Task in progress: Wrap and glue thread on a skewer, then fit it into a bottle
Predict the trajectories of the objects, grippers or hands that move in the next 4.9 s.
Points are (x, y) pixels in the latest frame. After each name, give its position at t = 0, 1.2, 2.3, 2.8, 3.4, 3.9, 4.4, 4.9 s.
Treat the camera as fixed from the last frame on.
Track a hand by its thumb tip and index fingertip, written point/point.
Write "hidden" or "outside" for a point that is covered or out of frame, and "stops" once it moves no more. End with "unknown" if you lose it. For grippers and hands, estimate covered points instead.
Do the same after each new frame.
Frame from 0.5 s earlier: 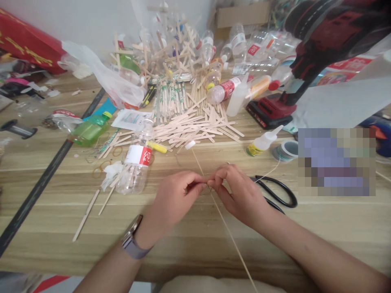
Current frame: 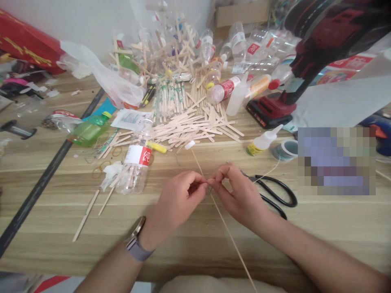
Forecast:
wooden skewer with white cap: (221, 216) (220, 217) (219, 217) (219, 218) (220, 217) (226, 209) (223, 215) (227, 216)
left hand: (202, 185)/(205, 188) (201, 187)/(204, 191) (198, 187)/(202, 195) (198, 186)/(201, 190) (199, 186)/(200, 190) (201, 187)/(202, 189) (200, 186)/(201, 190) (205, 184)/(207, 184)
right hand: (214, 178)/(217, 184) (212, 179)/(216, 184) (210, 179)/(216, 181) (209, 180)/(213, 180) (209, 190)/(211, 188) (210, 185)/(212, 183) (208, 185)/(208, 178) (208, 181)/(213, 179)

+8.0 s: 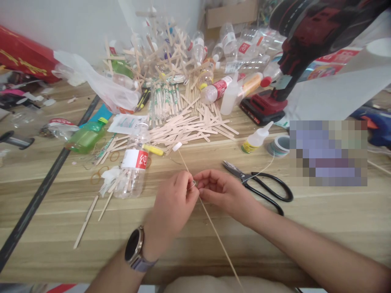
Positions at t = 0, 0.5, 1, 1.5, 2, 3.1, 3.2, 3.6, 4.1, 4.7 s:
wooden skewer with white cap: (208, 215) (202, 212) (206, 213) (206, 213) (206, 212) (206, 212) (206, 212) (207, 212) (209, 212) (216, 211)
thin beige thread: (196, 185) (196, 184) (198, 180) (198, 179) (198, 180) (199, 179) (199, 179) (200, 180) (203, 181) (205, 179)
left hand: (187, 184)/(191, 189) (191, 183)/(192, 185) (194, 181)/(196, 184) (193, 181)/(195, 183) (194, 182)/(195, 185) (194, 181)/(196, 183) (195, 181)/(197, 183) (196, 180)/(198, 183) (187, 181)/(198, 186) (184, 182)/(191, 183)
right hand: (195, 193)/(194, 181) (196, 191)/(200, 189) (200, 181)/(196, 179) (199, 180)/(195, 178) (196, 180)/(198, 177) (202, 181)/(194, 178) (202, 180)/(194, 177) (203, 179)/(199, 182) (205, 179)/(204, 184) (208, 175)/(208, 179)

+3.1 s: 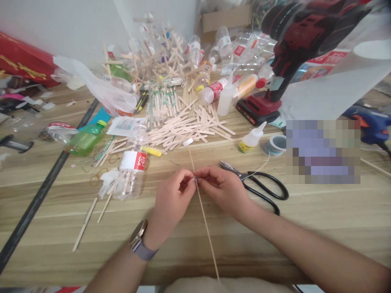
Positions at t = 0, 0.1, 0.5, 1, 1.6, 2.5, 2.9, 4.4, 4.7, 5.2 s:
wooden skewer with white cap: (203, 212) (204, 212) (204, 212) (206, 211) (213, 210) (208, 211) (210, 211) (204, 210) stops
left hand: (192, 181)/(194, 183) (192, 181)/(194, 183) (194, 180)/(195, 184) (184, 181)/(196, 186) (182, 182)/(188, 183) (204, 182)/(202, 192) (204, 186)/(201, 193) (194, 188)/(193, 192) (193, 186)/(190, 189) (193, 186)/(196, 189)
right hand: (199, 181)/(191, 178) (199, 180)/(192, 178) (200, 179)/(196, 182) (202, 179)/(201, 184) (205, 175)/(205, 179) (202, 179)/(202, 184) (204, 179)/(203, 184) (209, 180)/(206, 183) (207, 182)/(204, 187) (206, 180)/(204, 185)

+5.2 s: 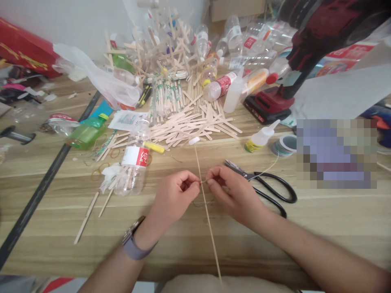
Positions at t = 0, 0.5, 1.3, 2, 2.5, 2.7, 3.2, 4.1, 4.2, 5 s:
thin beige thread: (202, 182) (203, 181) (206, 182) (202, 179) (204, 179) (204, 180) (204, 180) (205, 181) (204, 183) (201, 191)
left hand: (197, 185)/(200, 188) (199, 185)/(200, 189) (203, 178)/(202, 181) (204, 177)/(200, 180) (202, 176)/(200, 181) (202, 175)/(200, 182) (203, 176)/(201, 184) (201, 175)/(199, 180) (202, 174)/(199, 181) (205, 177)/(199, 183)
right hand: (211, 180)/(208, 184) (212, 179)/(209, 185) (206, 191)/(216, 198) (209, 181)/(200, 181) (212, 180)/(205, 190) (213, 181)/(204, 188) (209, 178)/(204, 186) (211, 185)/(209, 191) (211, 189)/(210, 195) (208, 213)/(210, 217)

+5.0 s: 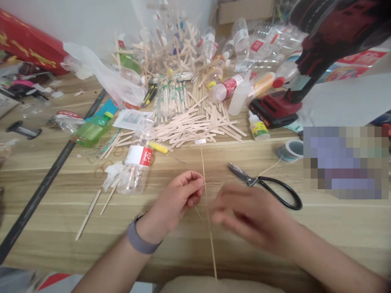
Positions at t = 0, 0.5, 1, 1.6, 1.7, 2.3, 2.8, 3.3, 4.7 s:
wooden skewer with white cap: (208, 212) (211, 214) (212, 214) (211, 215) (211, 215) (217, 216) (225, 216) stops
thin beige thread: (205, 194) (208, 187) (209, 186) (210, 188) (209, 188) (212, 190) (213, 186) (219, 193) (232, 217)
left hand: (208, 179)/(202, 185) (211, 182)/(209, 187) (212, 185)/(208, 190) (206, 186)/(207, 192) (206, 186)/(208, 192) (213, 189)/(210, 192) (213, 186)/(213, 187) (220, 189)/(219, 192) (216, 177)/(212, 178)
right hand: (211, 216)/(213, 220) (214, 183)/(196, 180) (216, 183)/(211, 188) (222, 186)/(215, 193) (215, 187)/(217, 198) (216, 183)/(219, 196) (210, 182)/(216, 195) (208, 193)/(209, 197) (260, 237)/(270, 254)

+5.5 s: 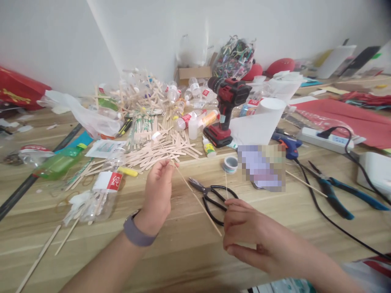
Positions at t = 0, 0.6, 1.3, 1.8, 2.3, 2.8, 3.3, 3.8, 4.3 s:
wooden skewer with white cap: (188, 186) (192, 172) (195, 195) (182, 205) (183, 207) (187, 212) (183, 205) (163, 219) (159, 220)
thin beige thread: (202, 208) (204, 197) (201, 182) (182, 192) (187, 199) (179, 199) (176, 196) (171, 171) (169, 182)
small glue bottle with yellow label: (208, 147) (208, 147) (208, 147) (207, 145) (201, 151) (184, 184) (190, 193) (169, 206) (177, 185)
left hand: (174, 162)/(175, 164) (179, 156)/(182, 156) (179, 168)/(181, 169) (167, 184)/(168, 187) (171, 191)/(171, 194) (176, 192)/(175, 196) (178, 193)/(173, 201) (172, 181)/(167, 190) (168, 178)/(166, 185)
right hand: (231, 247)/(232, 260) (228, 228)/(230, 237) (229, 206)/(220, 191) (203, 149)/(214, 145) (201, 149)/(201, 151) (186, 183)/(181, 187) (193, 188)/(188, 195) (173, 204)/(165, 203) (182, 184)/(172, 187)

